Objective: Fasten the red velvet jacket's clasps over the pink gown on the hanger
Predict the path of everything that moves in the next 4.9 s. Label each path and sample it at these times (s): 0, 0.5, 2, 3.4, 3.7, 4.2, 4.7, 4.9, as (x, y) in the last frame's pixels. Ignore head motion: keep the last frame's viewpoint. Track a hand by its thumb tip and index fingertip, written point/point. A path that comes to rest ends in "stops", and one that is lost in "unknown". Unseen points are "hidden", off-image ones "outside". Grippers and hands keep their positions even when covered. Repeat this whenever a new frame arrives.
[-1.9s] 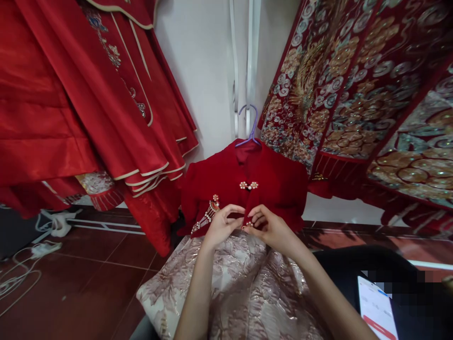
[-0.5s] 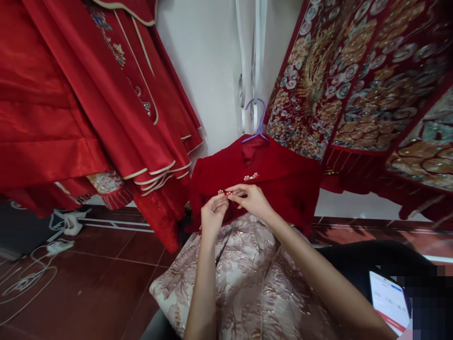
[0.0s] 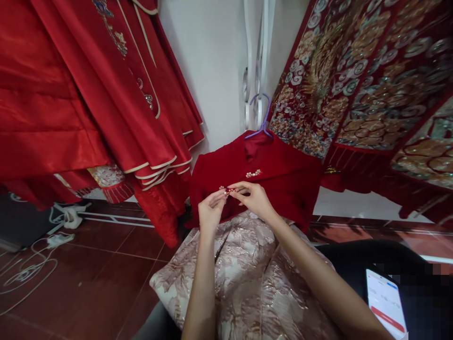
red velvet jacket: (255, 179) (255, 179) (253, 184) (254, 187) stops
left hand: (227, 197)/(225, 191) (229, 197)/(226, 191) (258, 206)/(252, 202) (274, 218)/(277, 215) (256, 217)/(256, 212) (257, 230)/(248, 228) (228, 223)/(222, 216) (214, 226)/(212, 220)
right hand: (230, 193)/(228, 188) (232, 193)/(228, 190) (293, 204)/(293, 204) (285, 196)/(279, 186) (269, 207)/(262, 204) (254, 228)/(256, 226) stops

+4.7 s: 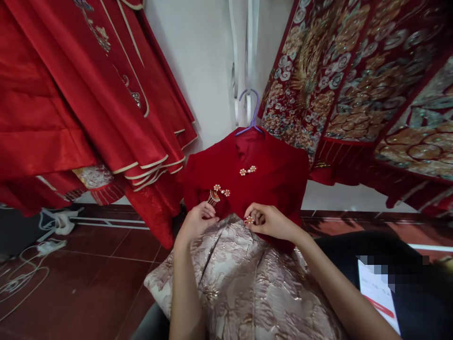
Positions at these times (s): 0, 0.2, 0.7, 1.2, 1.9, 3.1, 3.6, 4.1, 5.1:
left hand: (222, 220)/(216, 214) (208, 225)/(207, 219) (250, 252)/(250, 250) (240, 227)/(231, 226) (234, 219)/(232, 218) (243, 221)/(238, 217) (240, 221)/(240, 218) (238, 219)/(237, 215) (241, 222)/(238, 219)
right hand: (250, 227)/(247, 220) (250, 226)/(247, 220) (271, 195)/(273, 189) (245, 224)/(238, 220) (244, 216)/(239, 213) (243, 216)/(239, 214) (242, 216)/(238, 214) (245, 214)/(243, 211) (245, 219)/(243, 215)

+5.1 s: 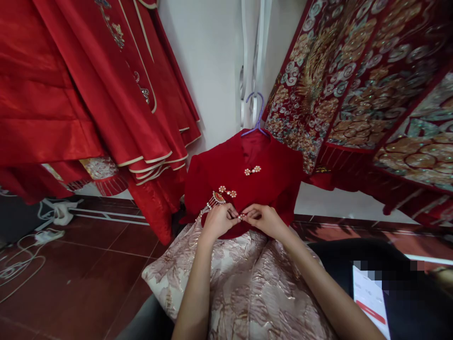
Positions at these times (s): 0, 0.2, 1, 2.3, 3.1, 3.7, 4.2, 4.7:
red velvet jacket: (246, 184) (245, 184) (246, 187) (254, 189) (250, 190) (258, 188) (245, 159) (191, 165)
left hand: (241, 221)/(237, 217) (242, 220)/(237, 217) (229, 193)/(229, 192) (257, 174)/(254, 174) (254, 171)/(249, 169) (203, 162)/(214, 142) (187, 148)/(190, 147) (142, 143)/(146, 151)
right hand: (244, 218)/(243, 214) (244, 218)/(243, 215) (254, 231)/(252, 226) (269, 245)/(261, 234) (266, 187)/(283, 168) (268, 161)/(282, 137) (295, 144)/(287, 137) (289, 125)/(286, 123)

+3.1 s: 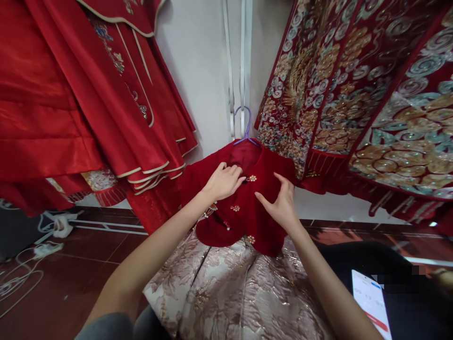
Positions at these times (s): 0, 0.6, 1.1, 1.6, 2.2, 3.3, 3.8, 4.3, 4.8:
red velvet jacket: (242, 196) (250, 194) (236, 167) (185, 174) (187, 190) (190, 194) (185, 204) (174, 218) (200, 236)
pink brocade gown: (238, 288) (238, 288) (238, 288) (238, 288) (238, 288) (238, 288) (239, 257) (239, 262) (239, 262)
left hand: (245, 179)/(241, 176) (196, 171)/(206, 153) (182, 159)/(185, 157) (140, 156)/(143, 163) (171, 180)/(171, 180) (178, 183)/(182, 184) (181, 196)/(182, 200) (182, 197)/(179, 202) (238, 260)/(230, 257)
right hand: (257, 193)/(272, 174) (259, 169)/(270, 145) (283, 151)/(276, 145) (276, 134)/(274, 132) (271, 157)/(274, 148) (290, 167)/(283, 167) (283, 165)/(277, 164) (261, 149)/(263, 153) (259, 144)/(262, 149)

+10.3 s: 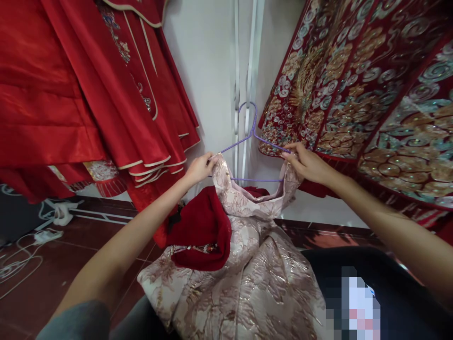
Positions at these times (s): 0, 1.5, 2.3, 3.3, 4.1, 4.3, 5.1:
red velvet jacket: (200, 229) (236, 170) (246, 167) (251, 173) (246, 191) stops
pink brocade gown: (243, 257) (244, 254) (236, 275) stops
left hand: (217, 160)/(216, 163) (232, 144)/(234, 138) (226, 144)/(227, 138) (195, 167)/(196, 161) (229, 184)/(230, 179) (232, 188)/(228, 180) (237, 185)/(238, 181)
right hand: (285, 155)/(283, 150) (285, 149)/(279, 157) (270, 152)/(269, 143) (294, 180)/(301, 176) (239, 186)/(249, 177) (246, 181)/(251, 172) (246, 179)/(241, 174)

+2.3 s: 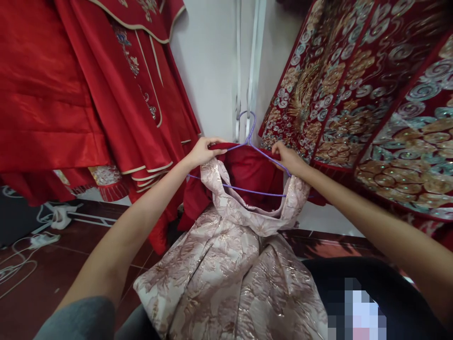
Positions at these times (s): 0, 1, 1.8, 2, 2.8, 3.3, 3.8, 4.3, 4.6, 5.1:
red velvet jacket: (246, 174) (252, 182) (245, 199) (244, 201) (241, 202) (242, 202) (244, 201) (247, 195) (244, 188) (239, 184)
left hand: (227, 151)/(229, 145) (197, 173)/(198, 167) (230, 190)/(231, 185) (233, 194)/(229, 186) (238, 191)/(239, 187) (243, 190)/(244, 188) (245, 190)/(249, 187) (244, 179)/(244, 184) (235, 186)/(243, 189) (211, 191)/(214, 195)
right hand: (270, 159)/(269, 150) (293, 187)/(300, 184) (239, 193)/(250, 184) (247, 187)/(252, 179) (247, 185)/(242, 181) (246, 188)/(247, 181) (251, 190)/(253, 178) (249, 215)/(258, 206) (252, 215)/(255, 204) (221, 200)/(222, 192)

